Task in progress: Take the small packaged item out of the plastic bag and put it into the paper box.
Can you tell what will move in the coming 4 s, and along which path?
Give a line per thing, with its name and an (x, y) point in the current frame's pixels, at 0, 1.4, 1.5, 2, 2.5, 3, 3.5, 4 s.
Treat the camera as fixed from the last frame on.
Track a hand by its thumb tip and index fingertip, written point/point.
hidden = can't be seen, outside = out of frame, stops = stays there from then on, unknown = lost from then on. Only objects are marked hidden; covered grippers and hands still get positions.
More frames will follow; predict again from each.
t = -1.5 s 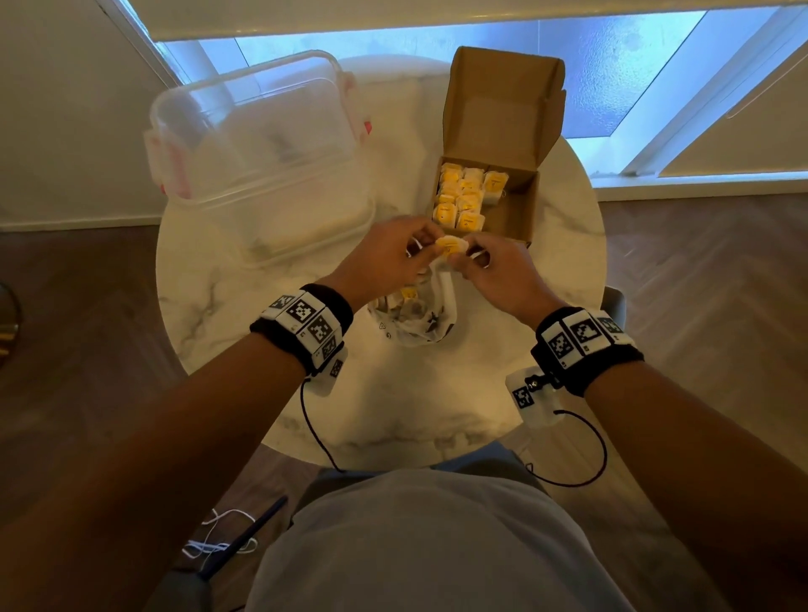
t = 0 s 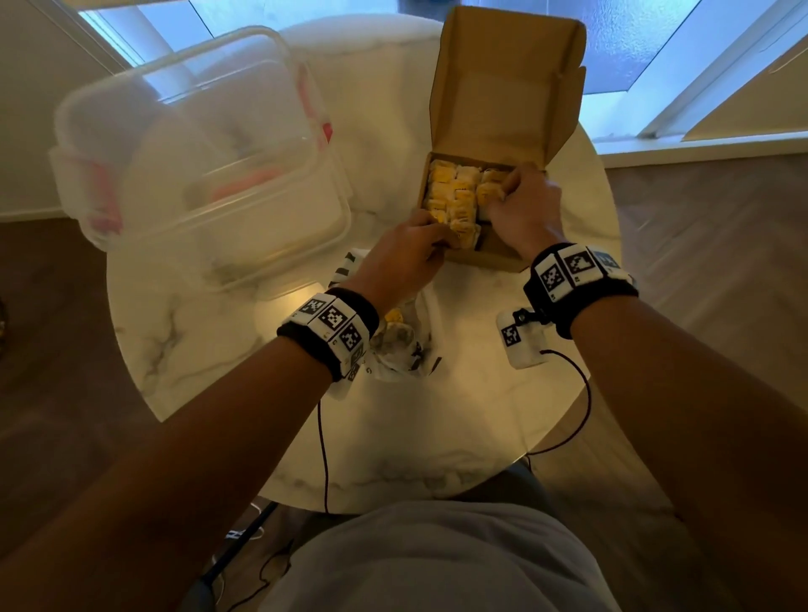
yellow-labelled tea bag: (490, 194) (484, 211) stops
yellow-labelled tea bag: hidden (393, 329) (391, 326) (401, 318) (416, 324) (421, 321) (421, 312) (400, 308)
left hand: (442, 251)/(456, 244) (385, 330)/(381, 328) (385, 326)/(384, 323) (388, 316)/(387, 300) (388, 335)/(408, 309) (387, 341)/(401, 306) (371, 322)/(374, 317) (378, 332)/(387, 321)
right hand: (503, 197)/(504, 188) (404, 333)/(406, 332) (402, 332)/(403, 331) (407, 326)/(408, 329) (426, 332)/(426, 336) (431, 332)/(432, 337) (429, 323)/(430, 326) (404, 321)/(403, 320)

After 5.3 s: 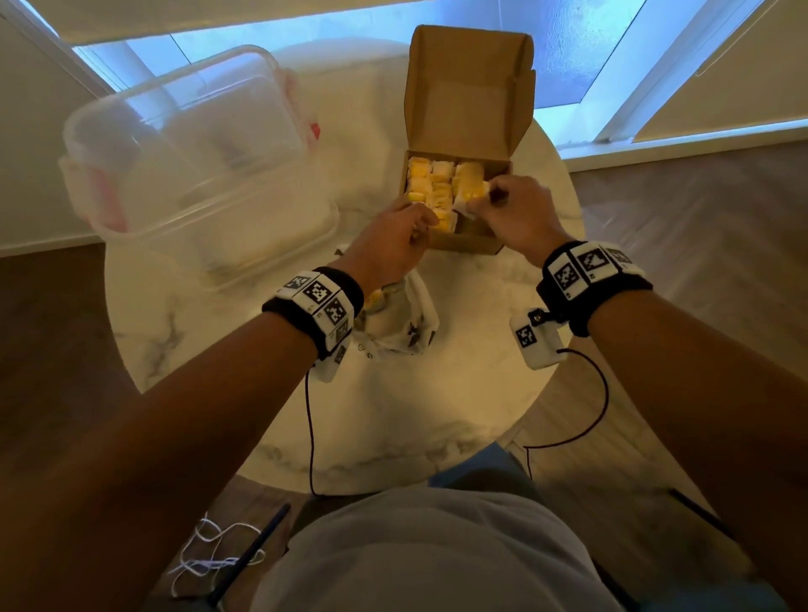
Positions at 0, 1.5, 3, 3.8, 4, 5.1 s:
yellow-labelled tea bag: (472, 194) (462, 200) (462, 207) stops
yellow-labelled tea bag: hidden hidden (371, 298) (376, 315) (380, 315) (378, 300)
left hand: (427, 235)/(432, 224) (429, 236)/(438, 229) (367, 289)/(371, 279) (334, 317)/(351, 302) (342, 311)/(352, 294) (369, 302)/(374, 289)
right hand: (467, 197)/(478, 200) (460, 209)/(468, 183) (398, 293)/(389, 293) (388, 312)/(392, 318) (394, 313)/(398, 321) (386, 301)/(386, 302)

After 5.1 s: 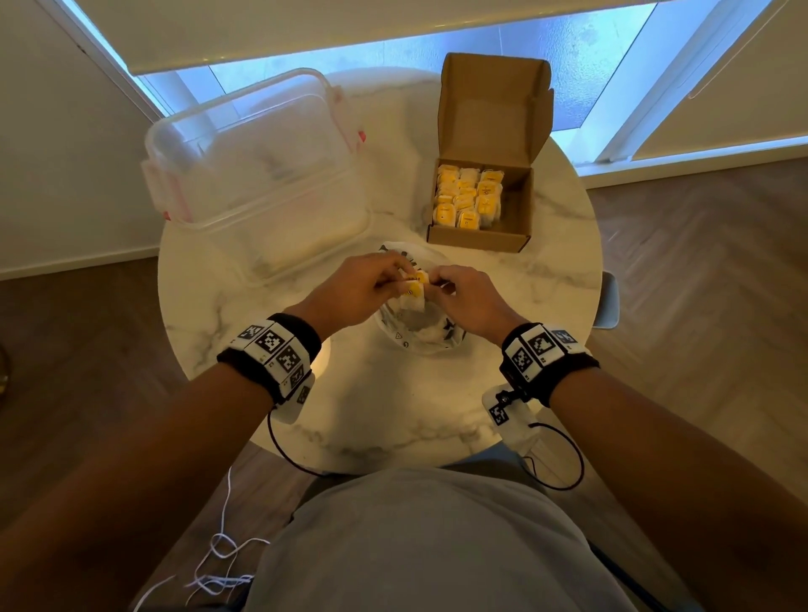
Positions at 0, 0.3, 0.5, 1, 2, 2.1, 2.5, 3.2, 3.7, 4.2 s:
yellow-labelled tea bag: (419, 283) (418, 281) (430, 268) (505, 204) (485, 211) (486, 209) (487, 211) stops
left hand: (409, 286)/(413, 274) (412, 272)/(415, 266) (423, 258)/(428, 251) (466, 225)/(468, 221) (464, 229)/(461, 227) (463, 230)/(462, 228) (432, 221)/(434, 211) (395, 306)/(401, 292) (408, 293)/(411, 270) (413, 304)/(418, 275)
right hand: (423, 288)/(422, 290) (426, 289)/(420, 285) (429, 276)/(435, 275) (507, 207)/(513, 209) (496, 220)/(499, 214) (498, 219)/(499, 214) (479, 210)/(477, 207) (432, 317)/(428, 320) (411, 308)/(420, 282) (425, 305)/(425, 288)

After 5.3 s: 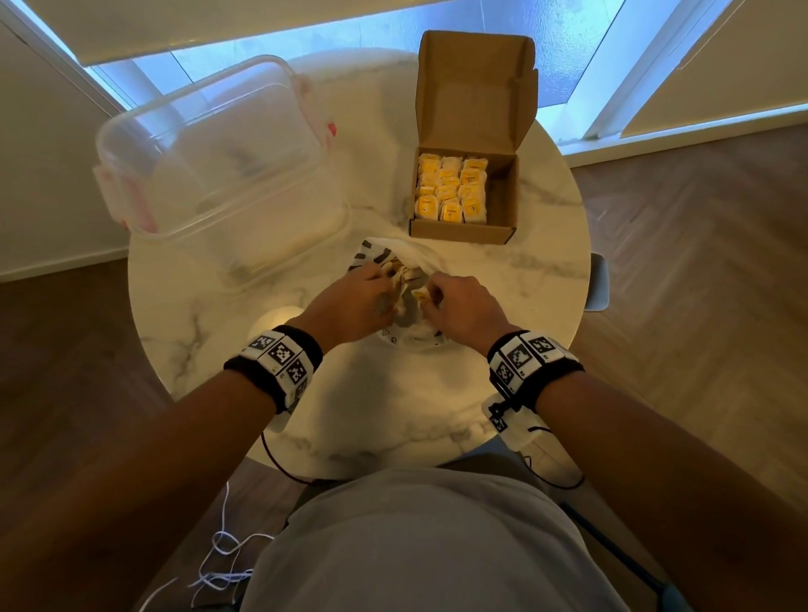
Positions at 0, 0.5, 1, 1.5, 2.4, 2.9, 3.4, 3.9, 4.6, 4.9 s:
yellow-labelled tea bag: (424, 295) (432, 294) (427, 277) (408, 290) (439, 263) (487, 197) (474, 214) stops
left hand: (397, 316)/(388, 304) (406, 315)/(414, 297) (407, 307)/(410, 302) (404, 281)/(406, 277) (424, 261)/(419, 267) (449, 233)/(450, 221) (451, 223)/(446, 219) (451, 223)/(447, 220) (387, 293)/(392, 282) (403, 282)/(393, 281)
right hand: (420, 301)/(434, 303) (432, 298)/(445, 300) (426, 285)/(435, 286) (418, 294)/(407, 287) (435, 278)/(440, 271) (488, 203)/(496, 203) (486, 217)/(493, 213) (483, 216)/(483, 198) (423, 293)/(421, 298) (426, 309)/(425, 314)

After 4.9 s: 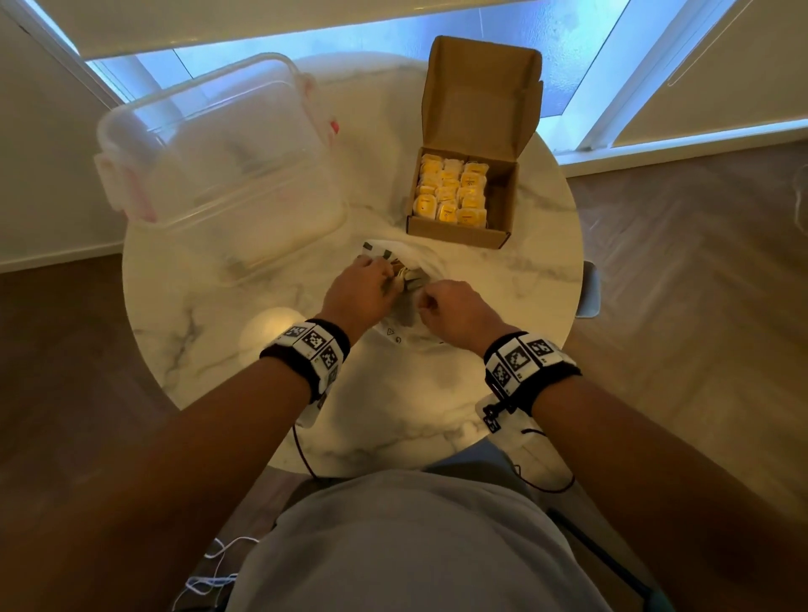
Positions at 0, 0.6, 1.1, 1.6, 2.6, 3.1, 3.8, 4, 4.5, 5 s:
yellow-labelled tea bag: hidden (412, 294) (422, 284) (412, 292) (494, 216) (495, 180) stops
left hand: (400, 280)/(390, 279) (401, 304)/(393, 296) (387, 282)/(390, 274) (407, 298)/(415, 281) (457, 222)/(457, 216) (462, 228)/(461, 224) (456, 215)/(455, 210) (425, 229)/(428, 222) (415, 287)/(426, 269) (407, 291)/(413, 285)
right hand: (423, 307)/(421, 313) (420, 295)/(420, 303) (432, 284)/(431, 294) (421, 297)/(418, 297) (493, 216)/(498, 220) (495, 177)/(501, 175) (490, 183)/(492, 184) (456, 230)/(456, 229) (436, 309)/(434, 313) (416, 312)/(421, 279)

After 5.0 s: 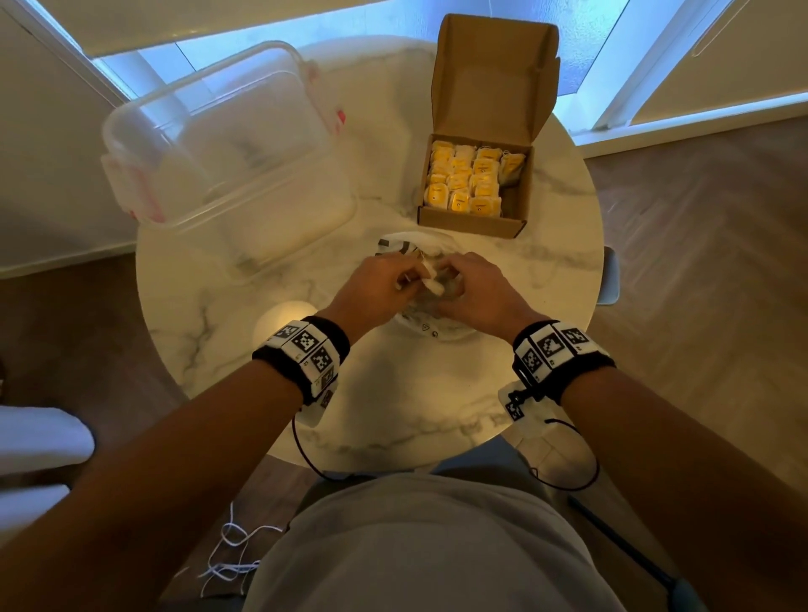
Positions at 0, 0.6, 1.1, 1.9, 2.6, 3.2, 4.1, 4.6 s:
yellow-labelled tea bag: (431, 276) (441, 275) (455, 278) (457, 273) (450, 263) (445, 269) (506, 178) (507, 182)
left hand: (419, 284)/(426, 277) (428, 271)/(428, 267) (410, 287)/(416, 268) (436, 306)/(422, 281) (429, 290)/(431, 286) (429, 278)/(436, 270) (464, 212)/(469, 212) (461, 212)/(469, 210)
right hand: (430, 305)/(434, 271) (444, 286)/(448, 290) (455, 278)/(468, 292) (461, 272)/(468, 290) (452, 262)/(450, 264) (450, 272)/(449, 261) (514, 164)/(511, 166) (499, 189)/(509, 184)

